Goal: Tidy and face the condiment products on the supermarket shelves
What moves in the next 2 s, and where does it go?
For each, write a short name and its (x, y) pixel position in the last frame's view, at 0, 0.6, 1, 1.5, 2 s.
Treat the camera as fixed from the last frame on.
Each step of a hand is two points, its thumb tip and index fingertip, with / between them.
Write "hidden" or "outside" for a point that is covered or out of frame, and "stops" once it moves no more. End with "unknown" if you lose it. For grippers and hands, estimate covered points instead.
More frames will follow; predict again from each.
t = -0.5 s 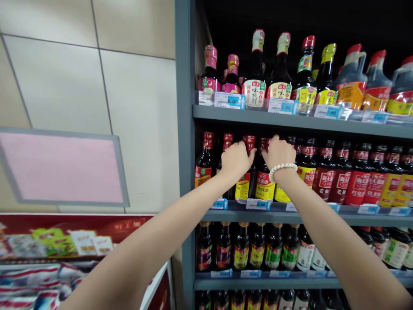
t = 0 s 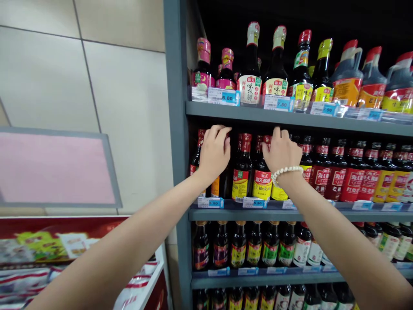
left hand: (229, 139)/(233, 130) (228, 141)/(220, 131) (225, 138)/(220, 132) (207, 136)/(211, 136) (205, 135)/(206, 135)
right hand: (264, 142)/(273, 135) (243, 143)/(250, 139) (243, 145)/(248, 140) (243, 145)/(248, 138) (220, 139)/(230, 140)

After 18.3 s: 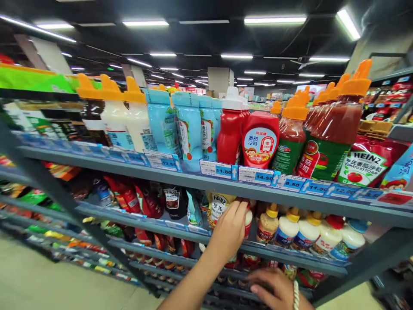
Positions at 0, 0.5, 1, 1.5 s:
white squeeze bottle with red cap: (247, 220) (232, 227) (235, 225) (238, 221)
left hand: (244, 211)/(250, 205) (230, 219)/(238, 204) (228, 218)/(239, 207) (218, 227)/(224, 221)
right hand: (254, 289)/(248, 284) (243, 213)/(246, 205) (235, 213)/(244, 208) (239, 207)/(245, 211)

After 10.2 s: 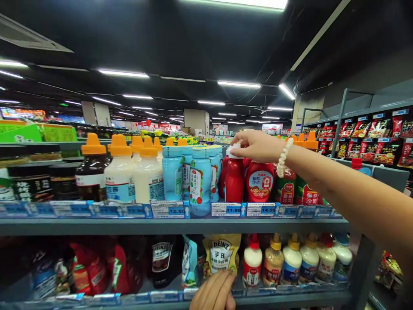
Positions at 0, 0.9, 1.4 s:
left hand: (220, 288)/(232, 274) (203, 158)/(208, 145) (207, 160)/(208, 147)
right hand: (231, 152)/(233, 146) (231, 164)/(227, 155) (220, 170)/(233, 157)

